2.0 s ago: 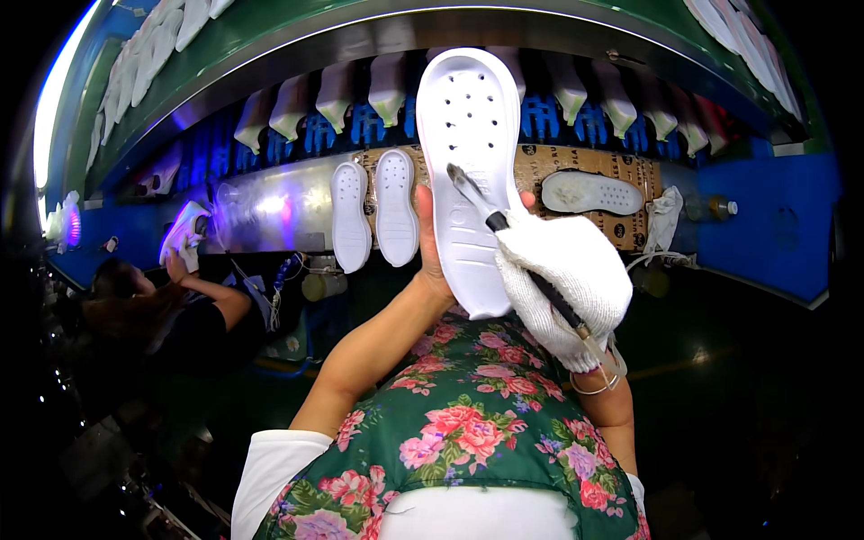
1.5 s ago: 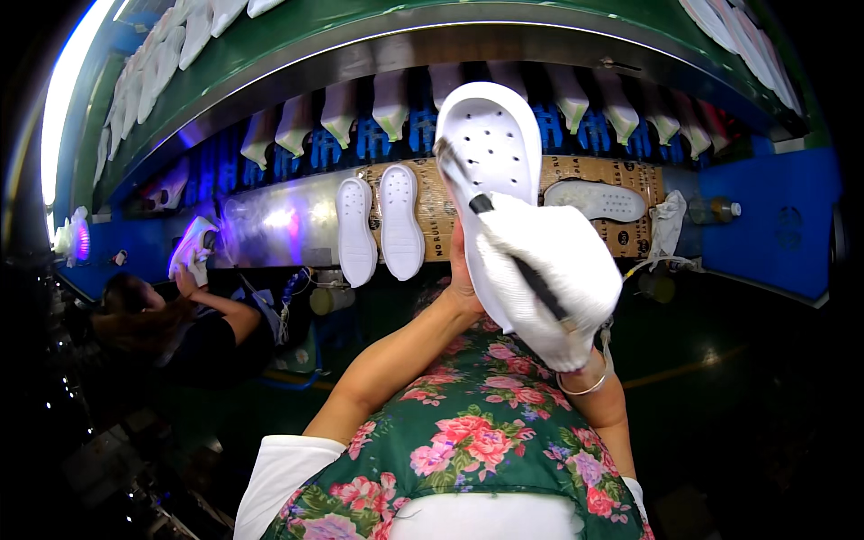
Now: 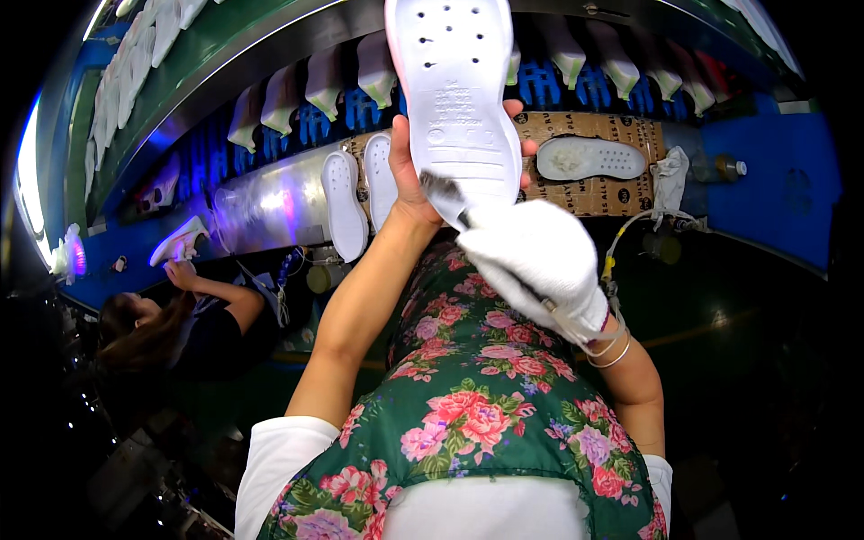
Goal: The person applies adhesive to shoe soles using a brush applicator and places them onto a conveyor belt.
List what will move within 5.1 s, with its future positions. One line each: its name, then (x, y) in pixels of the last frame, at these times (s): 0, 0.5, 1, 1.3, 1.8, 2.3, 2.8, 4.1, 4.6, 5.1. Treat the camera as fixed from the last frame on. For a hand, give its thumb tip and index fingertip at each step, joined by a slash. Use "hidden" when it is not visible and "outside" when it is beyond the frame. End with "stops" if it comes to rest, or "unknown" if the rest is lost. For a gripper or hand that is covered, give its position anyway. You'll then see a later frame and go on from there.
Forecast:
adhesive brush applicator with tube: (489, 240) (503, 233) (516, 233) (484, 265) (485, 277) (531, 219) (563, 180) (618, 254) (577, 227) (556, 221)
white shoe sole: (456, 101) (506, 108) (526, 123) (542, 148) (550, 150) (523, 122) (498, 169) outside hidden hidden
left hand: (370, 116)/(487, 81) (412, 110)/(516, 100) (442, 99)/(535, 113) (484, 106)/(547, 131) (478, 116)/(547, 136) (455, 90)/(529, 115) (448, 136)/(521, 151) outside outside outside
right hand: (487, 253)/(474, 236) (500, 246)/(495, 224) (511, 254)/(508, 230) (485, 288)/(471, 268) (484, 290)/(478, 272) (545, 237)/(542, 208) (557, 179)/(554, 160) (631, 268)/(640, 256) (591, 236)/(594, 223) (571, 228)/(573, 215)

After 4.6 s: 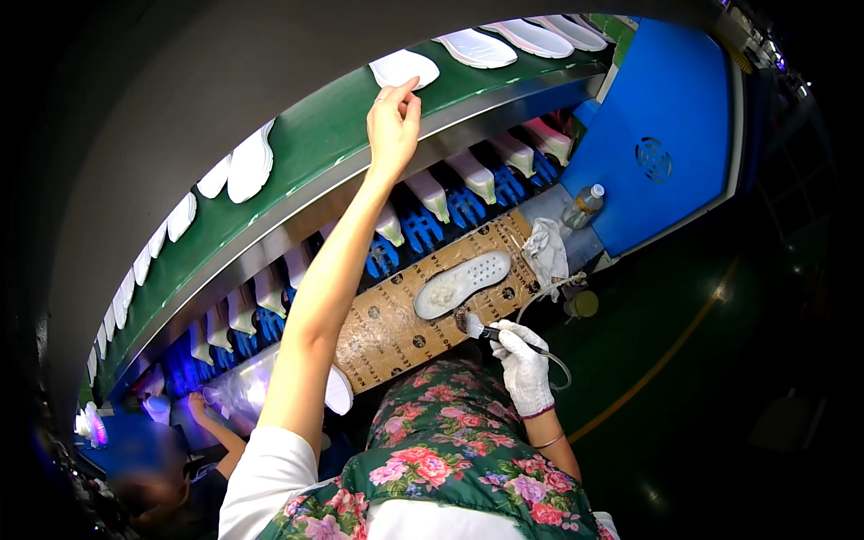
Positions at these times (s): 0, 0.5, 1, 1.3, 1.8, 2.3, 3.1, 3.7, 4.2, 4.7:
adhesive brush applicator with tube: (491, 333) (477, 337) (461, 336) (449, 333) (436, 302) (343, 363) (333, 336) (336, 361) (333, 386) (331, 392)
white shoe sole: (251, 162) (251, 162) (251, 162) (227, 167) (194, 282) (321, 409) (310, 369) (285, 365) (268, 358) (249, 349)
left hand: (417, 98)/(418, 83) (424, 82)/(422, 71) (378, 129)/(344, 108) (320, 180)/(291, 161) (179, 322)/(160, 316) (306, 343)/(330, 333) (316, 361)/(370, 325) (275, 365)/(320, 323) (256, 358)/(321, 319) (236, 357)/(302, 333)
right hand: (505, 333)/(503, 323) (490, 336)/(487, 326) (474, 335)/(470, 325) (460, 329)/(456, 320) (453, 300)/(442, 283) (347, 372)/(334, 352) (343, 344)/(314, 331) (335, 370)/(320, 356) (335, 391)/(315, 386) (335, 411)/(319, 406)

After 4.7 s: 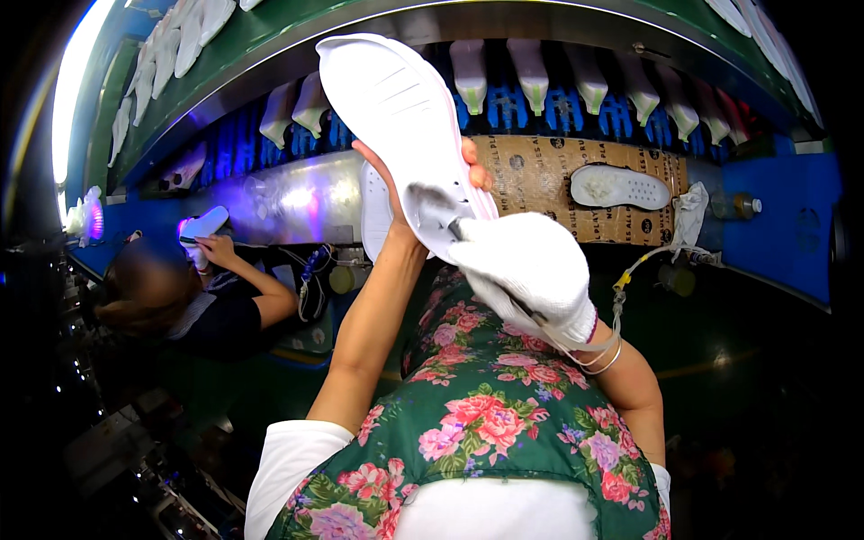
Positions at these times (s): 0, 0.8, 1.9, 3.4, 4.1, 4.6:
adhesive brush applicator with tube: (479, 252) (472, 253) (482, 267) (527, 235) (530, 200) (516, 218)
white shoe sole: (409, 146) (453, 124) (500, 199) (487, 204) (503, 197) (506, 197)
left hand: (343, 150)/(458, 154) (375, 93)/(486, 98) (527, 159)/(511, 178) (420, 198)/(510, 183) (445, 201)/(530, 184) (466, 203)/(534, 193)
right hand: (467, 278)/(456, 266) (466, 264)/(448, 249) (474, 278)/(462, 267) (518, 244)/(515, 222) (516, 214)/(520, 185) (510, 239)/(507, 205)

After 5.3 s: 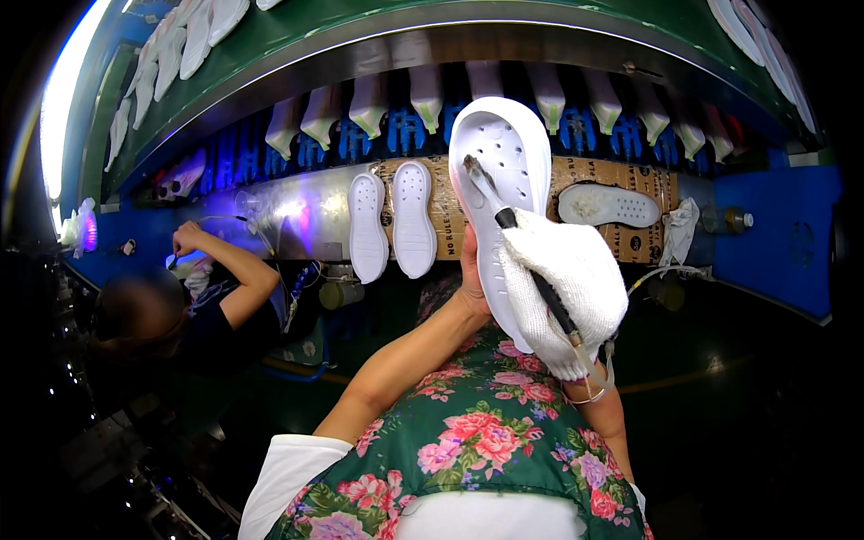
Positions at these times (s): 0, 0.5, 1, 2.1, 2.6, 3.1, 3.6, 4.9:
adhesive brush applicator with tube: (522, 247) (531, 242) (520, 261) (539, 262) (511, 301) (531, 285) (500, 314) (604, 276)
white shoe sole: (502, 220) (508, 222) (504, 204) (482, 153) (502, 147) (552, 156) (557, 153) outside
left hand: (455, 222)/(541, 217) (458, 224)/(531, 212) (455, 208)/(543, 202) (416, 151)/(518, 135) (415, 142)/(535, 127) (441, 122)/(569, 153) (459, 119)/(568, 145) (665, 0)/(662, 10)
right hand: (513, 260)/(512, 233) (518, 257)/(523, 232) (514, 266)/(521, 240) (516, 275)/(518, 259) (512, 305)/(510, 287) (520, 300)/(519, 286) (498, 317)/(496, 303) (613, 282)/(617, 270)

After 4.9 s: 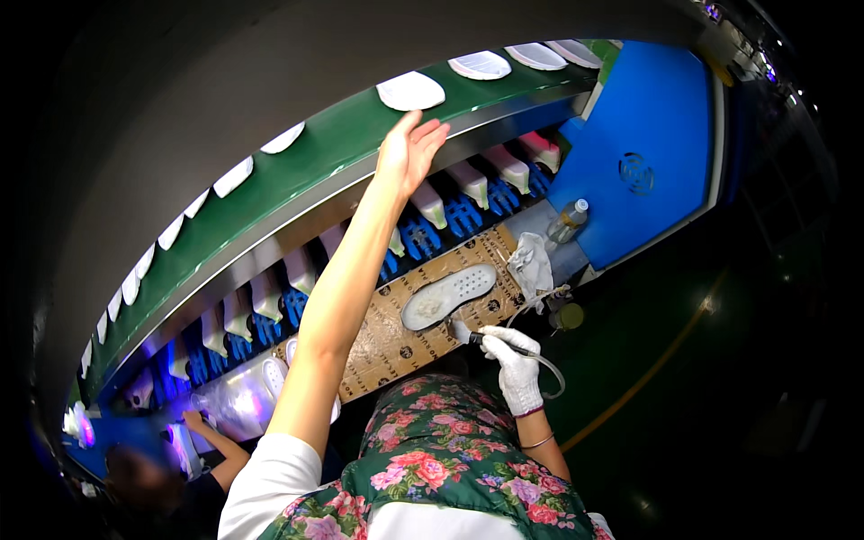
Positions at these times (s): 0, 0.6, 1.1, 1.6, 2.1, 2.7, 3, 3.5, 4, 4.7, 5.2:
adhesive brush applicator with tube: (478, 339) (464, 351) (448, 346) (422, 335) (311, 369) (295, 367) (293, 394) (290, 387) (293, 418) (299, 434) (307, 415)
white shoe sole: (410, 92) (401, 83) (385, 83) stops
white shoe sole: (282, 139) (282, 139) (282, 139) (241, 169) (304, 395) (315, 383) (324, 378) (302, 377) (269, 357) (252, 355) (275, 336)
left hand: (405, 105)/(418, 106) (446, 96)/(437, 78) (382, 143)/(354, 119) (249, 194)/(246, 184) (229, 348)/(244, 328) (269, 385)/(332, 355) (277, 380)/(329, 344) (253, 383)/(296, 339) (234, 376)/(294, 341) (219, 369)/(267, 339) (227, 332)/(288, 310)
right hand: (487, 338)/(486, 328) (472, 351)/(472, 341) (455, 345)/(455, 335) (429, 335)/(426, 322) (321, 376)/(310, 358) (297, 372)/(282, 362) (299, 389)/(277, 386) (297, 405)/(277, 396) (306, 431)/(280, 424) (309, 435)/(286, 431) (316, 428)/(293, 423)

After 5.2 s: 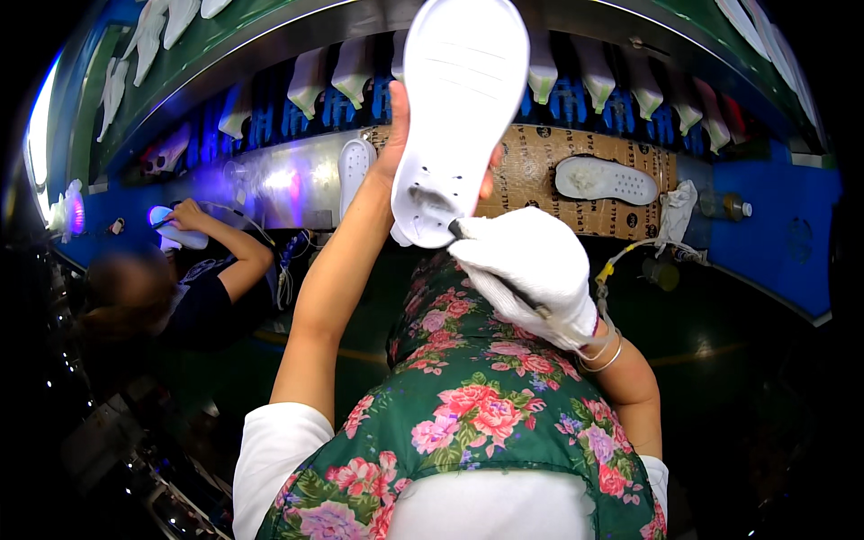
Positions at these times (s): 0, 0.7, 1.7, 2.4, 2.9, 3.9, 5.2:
adhesive brush applicator with tube: (477, 251) (470, 270) (478, 270) (531, 204) (527, 209) (525, 188) (529, 220)
white shoe sole: (456, 119) (507, 178) (499, 165) (489, 172) (467, 157) (494, 157) (464, 117)
left hand: (375, 82)/(496, 97) (534, 126)/(524, 149) (525, 110)/(517, 153) (474, 168)/(508, 169) (397, 175)/(498, 137) (448, 180)/(529, 158) (398, 135)/(512, 116)
right hand: (472, 272)/(457, 257) (468, 291)/(456, 276) (479, 283)/(471, 265) (534, 215)/(534, 198) (517, 213)/(519, 193) (504, 209)/(511, 176) (515, 237)/(513, 216)

